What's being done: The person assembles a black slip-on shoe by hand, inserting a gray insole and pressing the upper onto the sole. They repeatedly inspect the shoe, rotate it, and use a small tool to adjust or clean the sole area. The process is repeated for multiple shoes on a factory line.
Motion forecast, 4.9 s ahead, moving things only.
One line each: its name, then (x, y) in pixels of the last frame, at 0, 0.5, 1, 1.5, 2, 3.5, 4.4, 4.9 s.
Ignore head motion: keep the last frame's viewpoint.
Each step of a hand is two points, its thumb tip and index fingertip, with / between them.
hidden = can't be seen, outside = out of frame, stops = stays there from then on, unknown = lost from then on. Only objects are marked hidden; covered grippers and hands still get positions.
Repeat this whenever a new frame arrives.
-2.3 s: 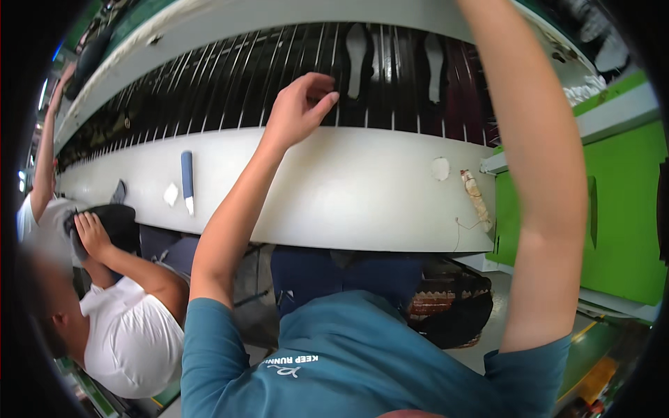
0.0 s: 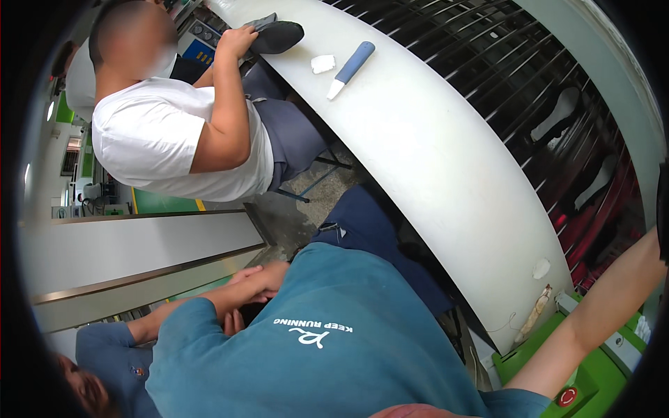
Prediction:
black shoe upper on green last: (555, 116) (555, 116) (555, 116) (542, 92) (520, 86) (521, 248) (528, 262) (528, 247)
black rubber sole: hidden hidden hidden hidden hidden (547, 263) (526, 291) (482, 297)
left hand: (293, 283)/(287, 280) (408, 211)/(392, 209) (526, 184)/(518, 174) (567, 124)/(566, 82) (544, 79)/(506, 49) (552, 239)/(566, 202) (537, 219)/(557, 204) (530, 246)/(557, 207)

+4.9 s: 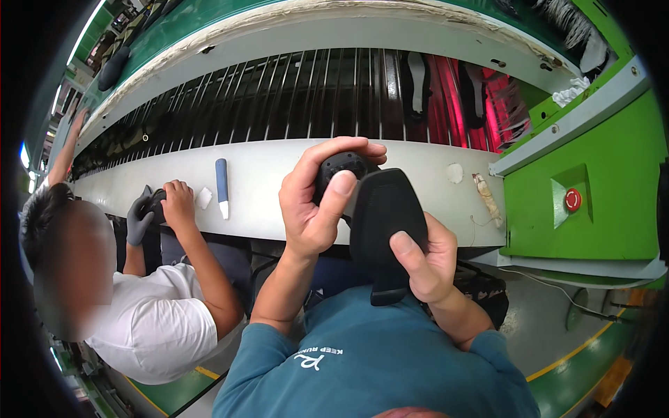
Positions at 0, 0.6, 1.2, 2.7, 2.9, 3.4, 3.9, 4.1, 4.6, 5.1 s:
black shoe upper on green last: (343, 180) (341, 180) (336, 184) (341, 188) (336, 195) (334, 195) (321, 204) (330, 201) (332, 180) (337, 179)
black rubber sole: (387, 232) (364, 230) (362, 231) (365, 232) (360, 236) (359, 234) (352, 238) (358, 223) (361, 166) (367, 161)
left hand: (344, 177)/(358, 139) (343, 202)/(352, 145) (340, 201)/(349, 148) (344, 203)/(352, 156) (346, 208)/(350, 163) (339, 204)/(349, 155) (345, 203)/(349, 166) (342, 189)/(353, 153) (289, 113)/(349, 109) (311, 109)/(356, 111)
right hand: (393, 238)/(382, 224) (370, 238)/(358, 214) (366, 238)/(357, 216) (368, 240)/(362, 228) (364, 243)/(362, 238) (363, 240)/(356, 221) (357, 244)/(357, 226) (347, 225)/(362, 211) (332, 142)/(350, 140) (342, 133)/(365, 135)

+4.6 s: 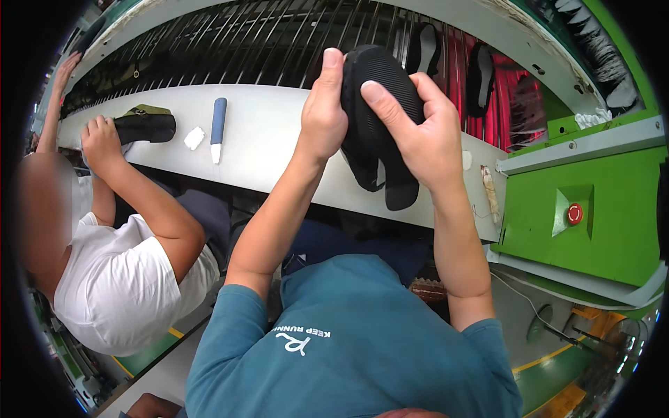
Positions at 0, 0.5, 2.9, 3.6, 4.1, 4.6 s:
black shoe upper on green last: (361, 131) (368, 131) (355, 154) (370, 163) (389, 126) (364, 100)
black rubber sole: (389, 125) (398, 121) (390, 178) (417, 203) (420, 160) (394, 130)
left hand: (323, 50)/(387, 65) (356, 49)/(396, 69) (318, 168)/(298, 138) (386, 140)/(373, 104) (356, 60)/(393, 73) (325, 32)/(372, 54)
right hand: (368, 90)/(383, 96) (379, 85)/(397, 96) (395, 137)/(415, 121) (385, 192)/(416, 185) (369, 161)/(420, 117) (361, 135)/(413, 93)

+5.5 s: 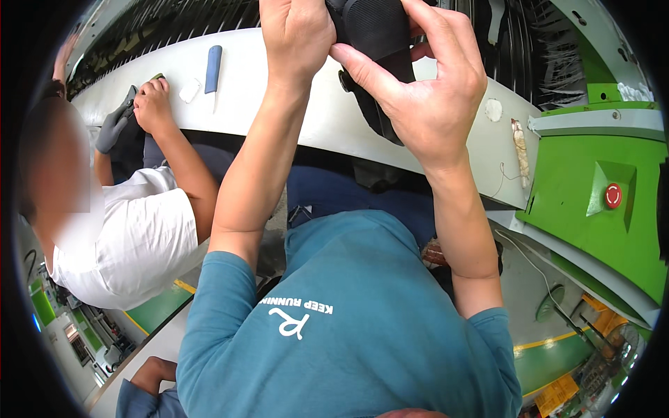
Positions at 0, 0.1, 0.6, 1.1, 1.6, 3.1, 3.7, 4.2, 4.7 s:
black shoe upper on green last: (361, 78) (363, 79) (381, 63) (341, 152) (347, 138) (340, 136) (348, 133) (364, 126) (375, 127)
black rubber sole: (387, 52) (390, 53) (405, 69) (347, 165) (350, 164) (348, 164) (347, 161) (361, 164) (370, 157)
left hand: outside outside (423, 28)/outside (346, 95)/(340, 81) (376, 136)/(361, 88) (321, 152)/(308, 109) (312, 148)/(308, 117) (319, 147)/(315, 119) (356, 143)/(328, 121)
right hand: (349, 49)/outside (353, 51)/outside (362, 61)/(415, 10) (335, 156)/(348, 96) (362, 131)/(375, 104) (336, 148)/(350, 141) (335, 151)/(351, 141) (378, 160)/(404, 144) (394, 152)/(410, 140)

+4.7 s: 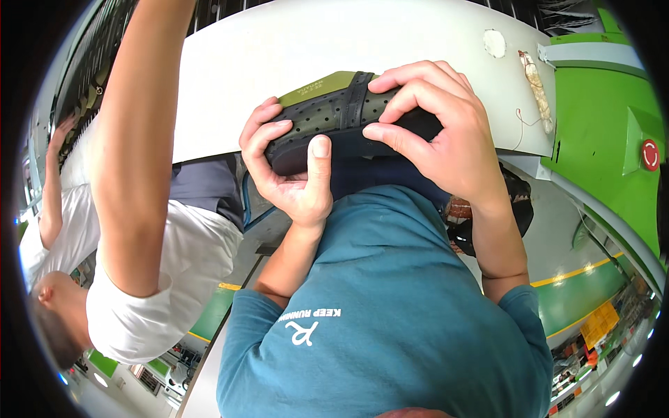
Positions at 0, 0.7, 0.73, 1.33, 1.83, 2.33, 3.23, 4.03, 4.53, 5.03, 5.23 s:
black shoe upper on green last: (345, 110) (349, 69) (350, 66) (366, 62) (378, 61) (370, 57) (364, 41) (404, 88) (377, 130) hidden hidden
black rubber sole: (350, 149) (370, 70) (374, 67) (365, 101) (372, 100) (378, 86) (354, 80) (407, 153) (420, 210) hidden hidden
left hand: (328, 136)/(284, 122) (397, 118)/(319, 60) (394, 116)/(323, 59) (338, 98)/(333, 57) (340, 95)/(341, 60) (363, 97)/(336, 54) (213, 81)/(288, 73) (242, 200)/(294, 136) (323, 269)/(331, 111) unknown
right hand: (379, 132)/(396, 114) (383, 67)/(424, 29) (385, 68)/(436, 25) (384, 71)/(393, 34) (388, 66)/(405, 40) (398, 71)/(408, 37) (394, 29)/(421, 6) (568, 37)/(515, 42) (379, 292)/(435, 213) unknown

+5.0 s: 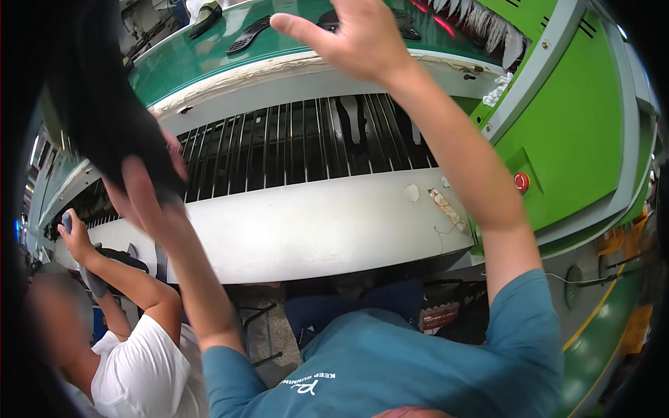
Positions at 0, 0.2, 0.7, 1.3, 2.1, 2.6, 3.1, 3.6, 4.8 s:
black shoe upper on green last: (104, 104) (121, 23) (147, 68) (134, 83) stops
black rubber sole: (131, 120) (140, 24) (168, 66) hidden hidden hidden hidden hidden hidden
black shoe upper on green last: (414, 131) (411, 135) (405, 142) (401, 147) (337, 184) (327, 243) (327, 243) (327, 243) (334, 210)
black rubber sole: (330, 21) (340, 9) (320, 23) (319, 15) (317, 19) (280, 173) (293, 209) (366, 178) (395, 204)
left hand: (136, 154)/(127, 115) (147, 38)/(121, 46) (165, 72)/(163, 74) (431, 151)/(429, 142) (341, 237)/(348, 229) (191, 157)/(257, 100) (204, 169)/(263, 153) (347, 154)/(371, 151) (336, 195)/(328, 170)
right hand: (278, 49)/outside (294, 42)/(305, 26) (329, 24)/(334, 18) (329, 20)/(332, 20) (323, 23)/(328, 20) (341, 218)/(337, 196) (338, 254)/(342, 225) (359, 234)/(380, 190) (392, 200)/(390, 196)

